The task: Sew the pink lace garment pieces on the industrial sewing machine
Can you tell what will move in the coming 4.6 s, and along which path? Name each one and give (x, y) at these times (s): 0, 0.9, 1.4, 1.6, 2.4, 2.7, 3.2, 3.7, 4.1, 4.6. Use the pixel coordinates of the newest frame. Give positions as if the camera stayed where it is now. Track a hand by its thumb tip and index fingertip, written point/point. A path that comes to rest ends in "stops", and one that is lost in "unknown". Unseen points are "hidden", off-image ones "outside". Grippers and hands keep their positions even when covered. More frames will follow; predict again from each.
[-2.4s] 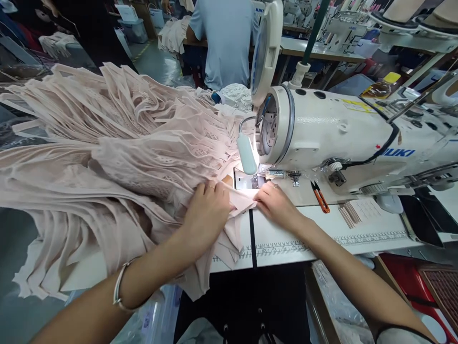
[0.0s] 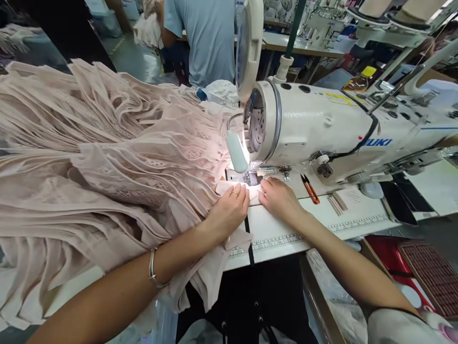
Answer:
pink lace garment piece: (175, 186) (176, 183) (175, 177) stops
small pink fabric tab: (253, 195) (255, 192) (256, 191) (256, 192) (256, 190) (255, 191) (255, 191) (249, 185) (248, 185) (252, 185)
left hand: (241, 200)/(248, 190) (244, 204)/(254, 192) (250, 199)/(254, 191) (249, 200)/(255, 189) (246, 196)/(254, 188) (245, 194)/(253, 186) (244, 193)/(252, 184) (237, 185)/(238, 192) (242, 188)/(242, 191) (245, 192)/(248, 194)
right hand: (264, 190)/(262, 192) (258, 185)/(254, 188) (263, 188)/(246, 185) (263, 188)/(247, 180) (262, 188)/(247, 184) (261, 186)/(248, 186) (259, 187)/(246, 181) (263, 188)/(250, 189) (264, 189)/(248, 187) (268, 187)/(253, 190)

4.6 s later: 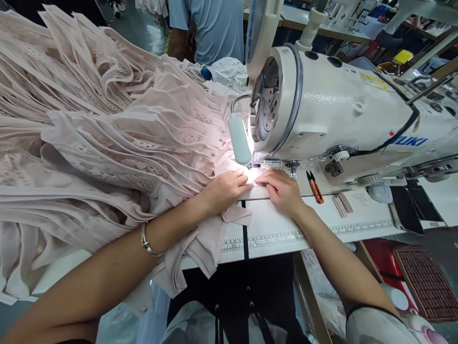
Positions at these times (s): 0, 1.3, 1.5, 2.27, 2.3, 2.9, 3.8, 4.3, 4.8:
pink lace garment piece: (172, 164) (170, 166) (171, 165) (168, 167) (169, 167) (169, 165) (175, 166) (180, 161) (178, 160)
small pink fabric tab: (253, 179) (251, 178) (252, 178) (251, 178) (251, 178) (250, 177) (254, 187) stops
left hand: (246, 185)/(249, 187) (241, 184)/(245, 183) (244, 184)/(242, 189) (239, 188)/(244, 188) (239, 188)/(243, 188) (240, 183)/(245, 183) (244, 179)/(245, 169) (248, 174)/(247, 168) (247, 178)/(247, 166)
right hand: (270, 182)/(255, 184) (266, 186)/(250, 189) (267, 186)/(251, 188) (265, 186)/(251, 190) (266, 186)/(251, 190) (264, 186)/(248, 186) (265, 181)/(248, 174) (263, 178)/(255, 180) (269, 183)/(250, 174)

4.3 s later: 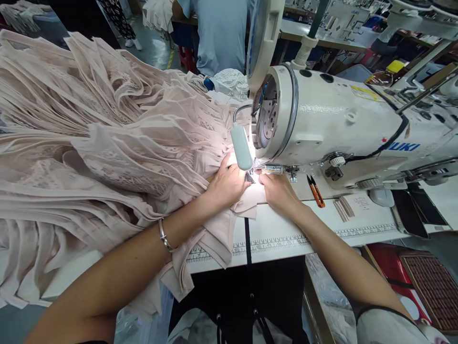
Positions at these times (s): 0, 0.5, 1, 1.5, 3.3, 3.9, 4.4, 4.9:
pink lace garment piece: hidden hidden hidden hidden (173, 164) (181, 166) (187, 167) (181, 175)
small pink fabric tab: hidden hidden hidden hidden hidden hidden (274, 185) (256, 191)
left hand: (250, 179)/(248, 173) (249, 183)/(248, 171) (249, 182)/(248, 172) (249, 182)/(247, 171) (228, 192)/(227, 191) (237, 193)/(236, 193) (240, 194)/(240, 191) (244, 196)/(248, 190)
right hand: (265, 183)/(257, 185) (271, 187)/(251, 179) stops

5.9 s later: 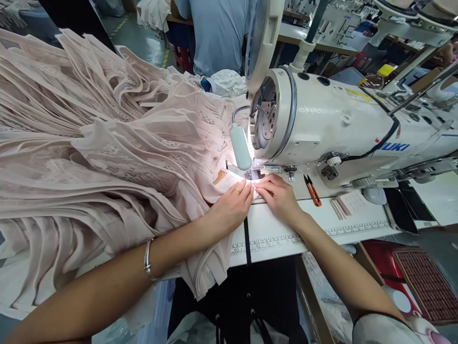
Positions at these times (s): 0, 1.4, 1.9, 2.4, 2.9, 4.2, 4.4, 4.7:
left hand: (245, 198)/(253, 189) (249, 191)/(253, 187) (247, 189)/(253, 183) (240, 183)/(239, 189) (242, 184)/(247, 183) (241, 188)/(244, 189) (241, 188)/(244, 187) (243, 188)/(244, 184)
right hand: (258, 185)/(253, 189) (265, 185)/(249, 179) (265, 185)/(248, 179) (266, 187)/(252, 185) (269, 184)/(253, 180) (265, 191)/(250, 192) (264, 189)/(249, 189) (264, 189)/(248, 186)

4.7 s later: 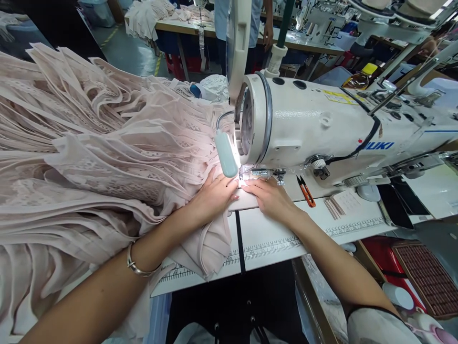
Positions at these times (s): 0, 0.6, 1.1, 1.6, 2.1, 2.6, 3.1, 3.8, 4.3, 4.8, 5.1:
pink lace garment piece: (165, 175) (167, 177) (166, 172) (165, 172) (167, 172) (167, 172) (166, 171) (173, 158) hidden hidden hidden
pink lace garment piece: hidden hidden hidden hidden hidden hidden hidden hidden (167, 185) (165, 180) (156, 179)
small pink fabric tab: (243, 186) (245, 195) (246, 196) (250, 195) (250, 194) (248, 192) (247, 192) (246, 196) hidden hidden hidden
left hand: (235, 193)/(237, 189) (235, 187)/(233, 188) (233, 182)/(235, 183) (233, 182)/(238, 179) (233, 182)/(238, 180) (233, 183)/(237, 177) (233, 183)/(235, 178) (219, 179)/(221, 180) (213, 238)/(212, 239) unknown
right hand: (257, 193)/(241, 190) (259, 190)/(241, 183) (256, 187)/(248, 184) (263, 192)/(243, 185) (262, 192)/(242, 182) (260, 191)/(242, 181) (259, 190)/(243, 180) (258, 187)/(247, 181) (204, 218)/(205, 208) (245, 198)/(244, 192) (296, 202)/(294, 199)

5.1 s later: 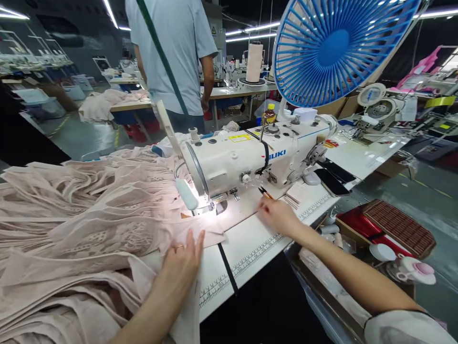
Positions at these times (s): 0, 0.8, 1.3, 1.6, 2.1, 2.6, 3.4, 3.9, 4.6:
pink lace garment piece: (132, 237) (134, 246) (141, 229) (140, 231) (138, 237) (137, 234) (134, 235) (135, 234) (131, 234)
small pink fabric tab: hidden (294, 197) (261, 205) (229, 216) (221, 220) (223, 218) stops
left hand: (187, 251)/(205, 233) (190, 241)/(209, 227) (208, 227)/(217, 216) (207, 229)/(215, 218) (208, 229)/(215, 219) (213, 234)/(221, 219) (217, 226)/(222, 217) (215, 228)/(223, 216) (213, 226)/(221, 215)
right hand: (260, 208)/(259, 207) (298, 192)/(298, 196) (263, 196)/(261, 202) (232, 210)/(230, 208) (223, 212)/(225, 215) (222, 210)/(224, 214) (229, 211)/(218, 213) stops

